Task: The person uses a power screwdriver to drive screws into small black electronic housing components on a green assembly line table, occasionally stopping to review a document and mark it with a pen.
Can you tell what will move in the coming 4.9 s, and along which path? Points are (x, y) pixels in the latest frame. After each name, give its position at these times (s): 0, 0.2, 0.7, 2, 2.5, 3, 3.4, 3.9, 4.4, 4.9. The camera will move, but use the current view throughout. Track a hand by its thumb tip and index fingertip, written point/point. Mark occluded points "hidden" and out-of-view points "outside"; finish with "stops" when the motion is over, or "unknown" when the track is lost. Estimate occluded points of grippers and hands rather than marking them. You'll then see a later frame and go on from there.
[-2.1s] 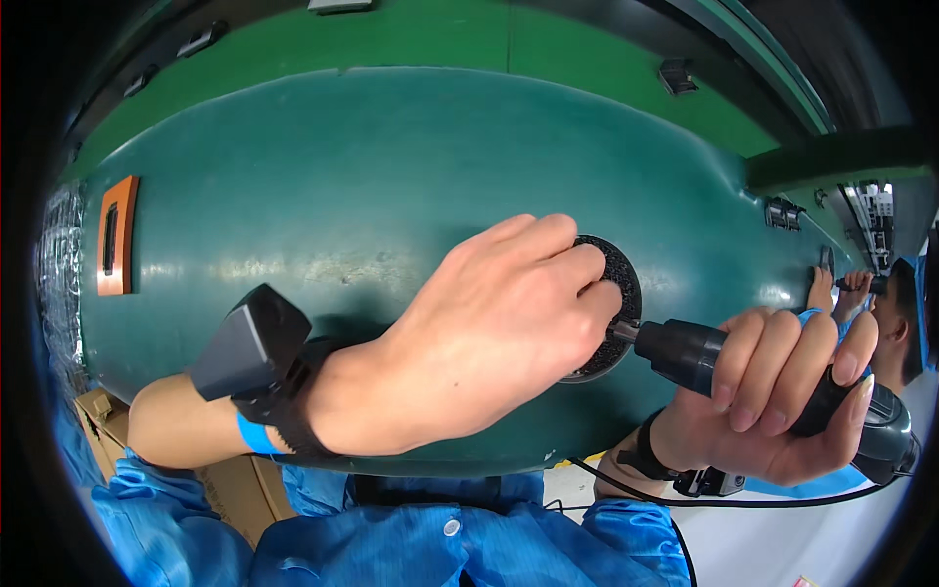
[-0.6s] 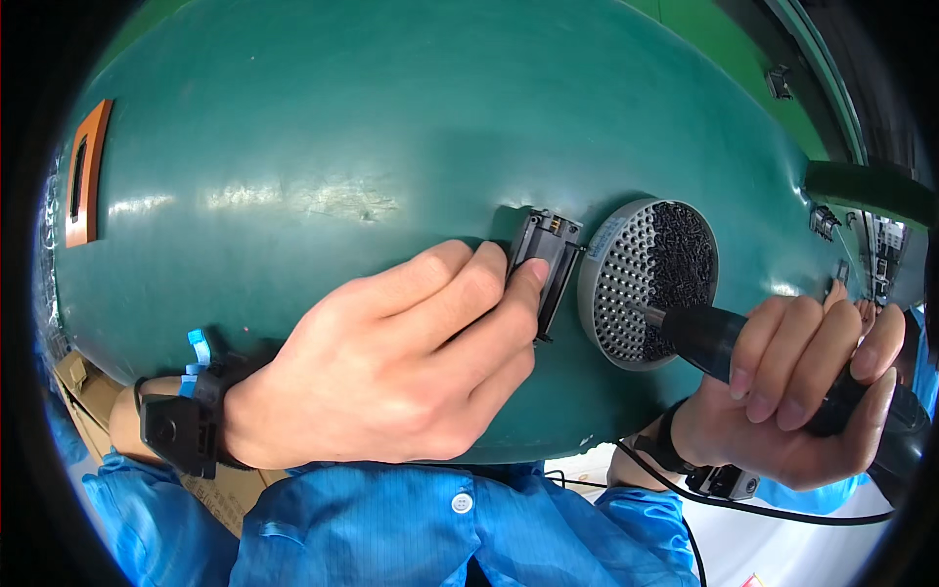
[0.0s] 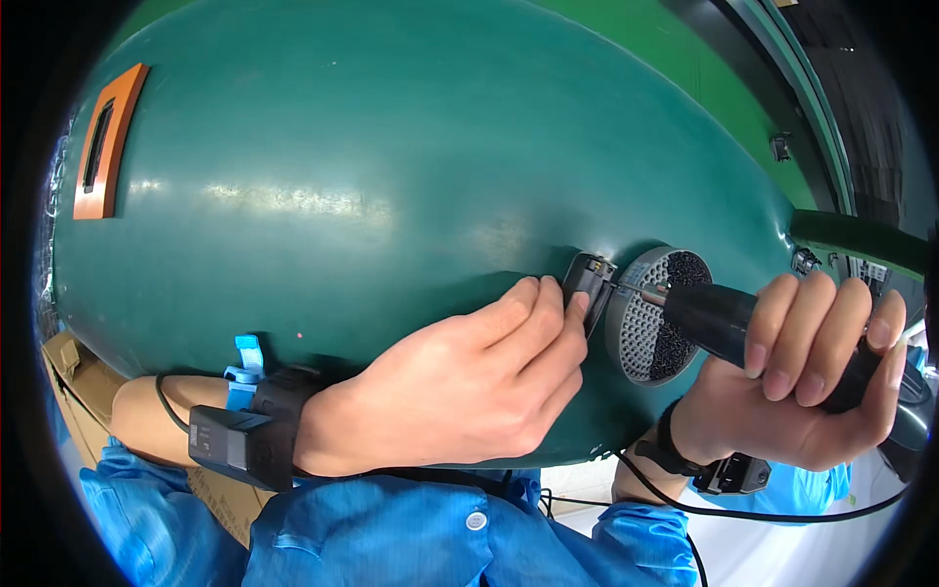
black power screwdriver: (785, 343) (756, 328) (741, 321) (793, 371) (773, 384) (760, 398) (769, 403) (723, 407) (711, 418) (719, 414)
left hand: (530, 369)/(541, 335) (537, 375)/(546, 339) (538, 376)/(542, 340) (522, 351)/(552, 316) (526, 348)/(567, 305) (532, 349)/(572, 304) (523, 341)/(565, 304) (535, 342)/(556, 314) (550, 338)/(547, 328) (546, 340)/(549, 327)
right hand: (898, 359)/(877, 336) (885, 350)/(860, 322) (878, 337)/(845, 313) (880, 381)/(862, 364) (855, 394)/(836, 375) (841, 411)/(822, 390) (857, 434)/(841, 408) (822, 466)/(807, 421) (800, 493)/(797, 435) (805, 492)/(806, 420)

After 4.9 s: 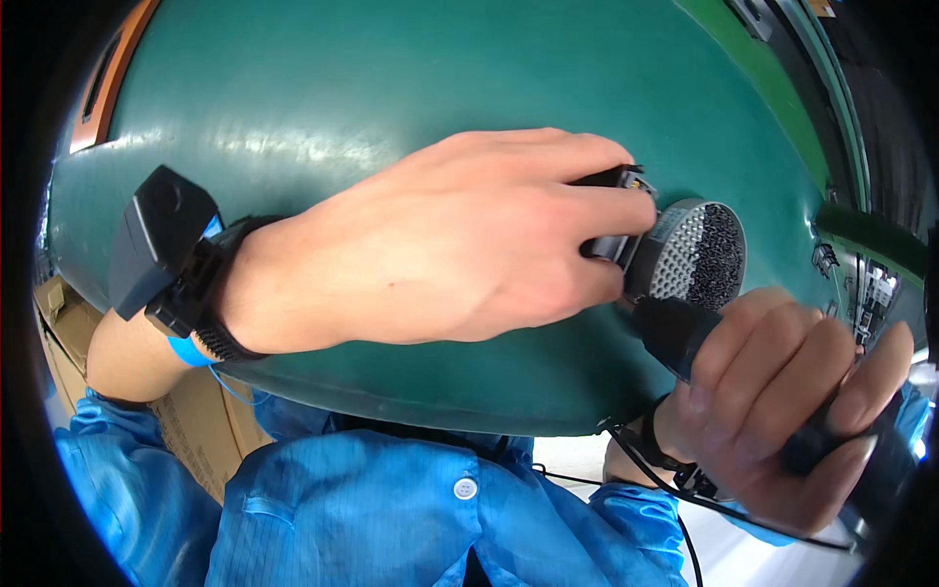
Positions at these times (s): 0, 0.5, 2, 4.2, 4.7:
black power screwdriver: (763, 393) (794, 380) (760, 366) (832, 394) (807, 406)
small black electronic housing: hidden hidden hidden outside (547, 254)
left hand: (562, 288)/(567, 274) (553, 292)/(585, 253) (536, 267)/(580, 236) outside (471, 315)/(512, 300)
right hand: (844, 495)/(855, 411) (873, 427)/(861, 397) (855, 406)/(834, 357) (864, 404)/(855, 388) (855, 454)/(852, 424)

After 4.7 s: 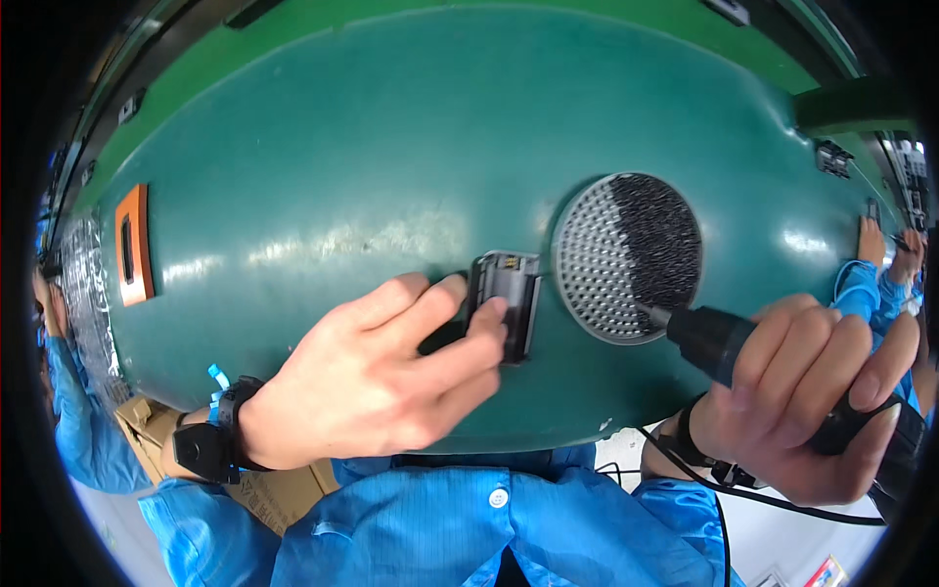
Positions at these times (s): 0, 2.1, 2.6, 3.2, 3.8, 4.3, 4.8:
black power screwdriver: (792, 384) hidden hidden (781, 335) (763, 322) (765, 336) (781, 347)
small black electronic housing: (502, 304) (532, 284) (531, 285) (514, 311) (515, 305) (511, 305) (502, 311)
left hand: (455, 369)/(478, 350) (484, 381)/(492, 340) (483, 381)/(491, 343) (464, 369)/(485, 337) stops

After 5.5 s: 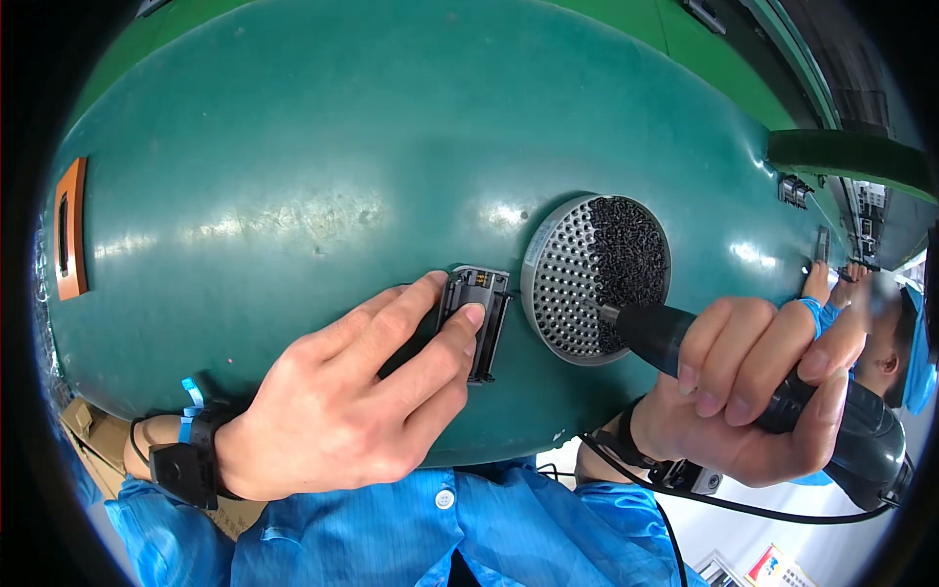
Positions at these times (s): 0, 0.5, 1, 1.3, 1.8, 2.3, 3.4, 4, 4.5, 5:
black power screwdriver: (748, 374) (792, 351) (632, 361) (619, 357) (734, 373) (732, 394) (718, 397) (728, 419) (653, 412) (619, 439)
small black electronic housing: (472, 320) (483, 317) (494, 305) (498, 302) (485, 313) (458, 287) (470, 288) (489, 281) stops
left hand: (425, 381)/(447, 352) (431, 387)/(456, 348) (448, 393)/(461, 354) (451, 393)/(461, 354) (437, 376)/(449, 342) (430, 357)/(451, 304) (443, 362)/(455, 307) (446, 342)/(467, 310) (457, 334)/(466, 312) (455, 335)/(463, 319)
right hand: (844, 384)/(817, 374) (909, 357)/(886, 349) (848, 396)/(788, 377) (826, 388)/(755, 377) (881, 424)/(864, 383) (831, 415)/(813, 392) (823, 440)/(806, 407) (843, 492)/(823, 468) (781, 503)/(761, 449) (723, 555)/(722, 491)

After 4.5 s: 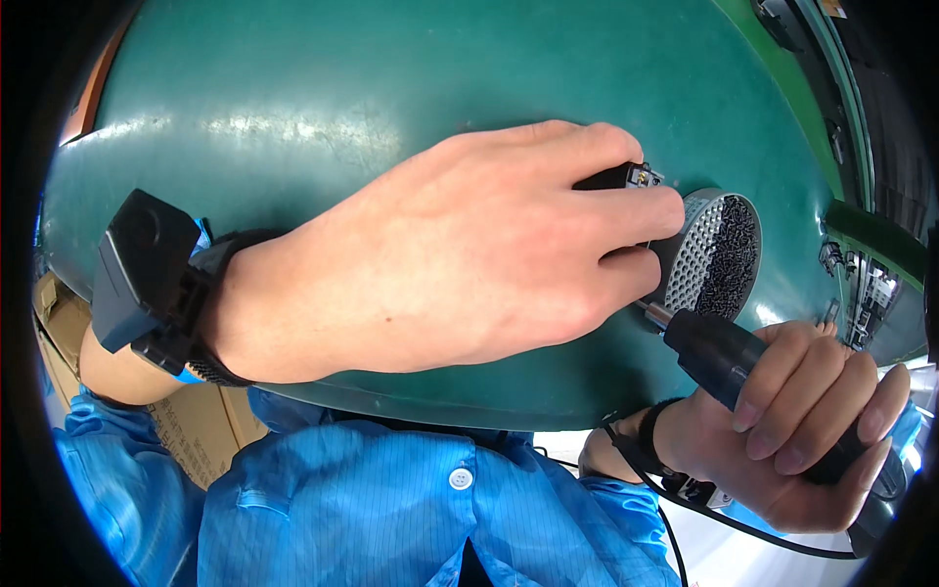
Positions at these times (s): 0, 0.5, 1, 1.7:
black power screwdriver: (778, 396) (765, 414) (798, 421) (803, 416)
small black electronic housing: (631, 232) (634, 237) (611, 234) (603, 235)
left hand: (560, 283)/(593, 260) (562, 283)/(587, 266) (551, 295)/(600, 257) (543, 298)/(601, 253)
right hand: (865, 474)/(862, 428) (845, 507)/(848, 453) (868, 493)/(872, 453) (861, 456)/(854, 429)

